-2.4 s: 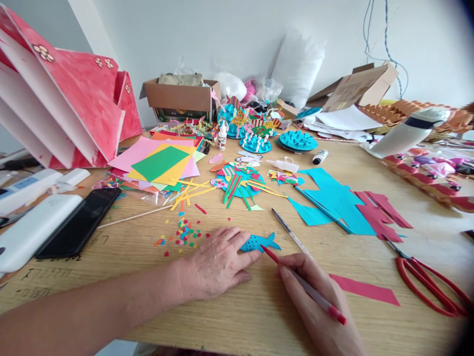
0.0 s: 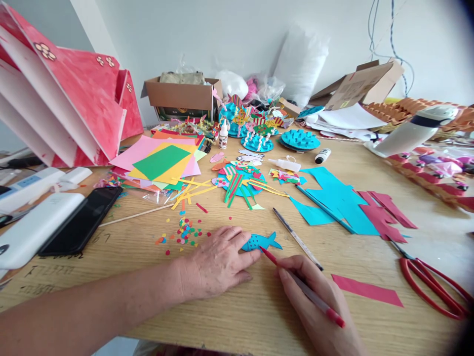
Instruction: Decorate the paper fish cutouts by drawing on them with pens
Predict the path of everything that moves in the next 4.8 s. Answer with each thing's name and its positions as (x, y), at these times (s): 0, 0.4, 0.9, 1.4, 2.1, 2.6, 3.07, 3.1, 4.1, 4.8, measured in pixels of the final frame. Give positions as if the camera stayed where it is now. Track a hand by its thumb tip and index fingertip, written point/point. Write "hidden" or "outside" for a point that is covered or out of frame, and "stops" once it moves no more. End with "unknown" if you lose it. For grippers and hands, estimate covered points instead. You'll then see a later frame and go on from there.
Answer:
left hand: (249, 275)/(259, 254) (249, 274)/(258, 253) (250, 275)/(258, 254) (250, 274)/(259, 254) (249, 275)/(258, 255) (250, 275)/(257, 254) (249, 274)/(258, 255) (249, 275)/(258, 254) (250, 275)/(259, 254) (248, 262)/(256, 253)

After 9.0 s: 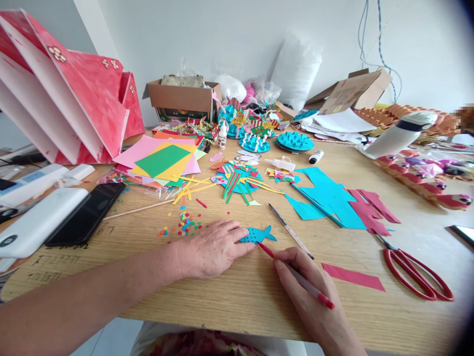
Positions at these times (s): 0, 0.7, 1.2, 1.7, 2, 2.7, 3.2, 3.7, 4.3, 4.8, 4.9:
red pen: (295, 274) (294, 274) (294, 274) (296, 275) (296, 274) (294, 275) (295, 270) (330, 263) (311, 226) (314, 228) (315, 228)
left hand: (240, 252)/(253, 248) (240, 252)/(253, 250) (240, 252)/(253, 249) (240, 252)/(253, 249) (240, 253)/(253, 249) (239, 253)/(254, 249) (238, 251)/(254, 246) (239, 249)/(249, 246) (236, 247)/(247, 245) (228, 231)/(243, 235) (226, 234)/(240, 239)
right hand: (275, 262)/(272, 268) (276, 260)/(274, 268) (274, 262)/(272, 268) (275, 261)/(273, 267) (276, 260)/(273, 267) (275, 261)/(272, 268) (276, 257)/(273, 262) (320, 262)/(306, 250) (320, 232)/(300, 231) (293, 226)/(290, 229) (297, 225)/(288, 226)

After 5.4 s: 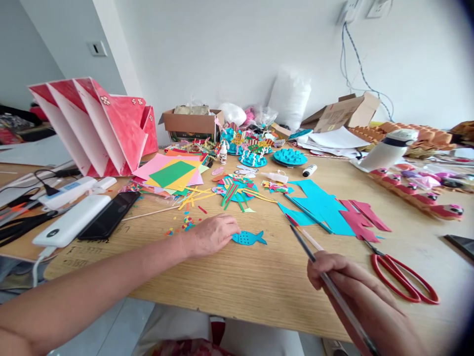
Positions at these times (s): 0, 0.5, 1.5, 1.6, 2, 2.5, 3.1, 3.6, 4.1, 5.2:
black pen: (332, 288) (314, 276) (280, 261) stops
left hand: (231, 235)/(239, 237) (230, 242)/(239, 245) (242, 250)/(251, 247) stops
right hand: (323, 265)/(313, 274) (288, 254)/(293, 263) (264, 250)/(261, 253) stops

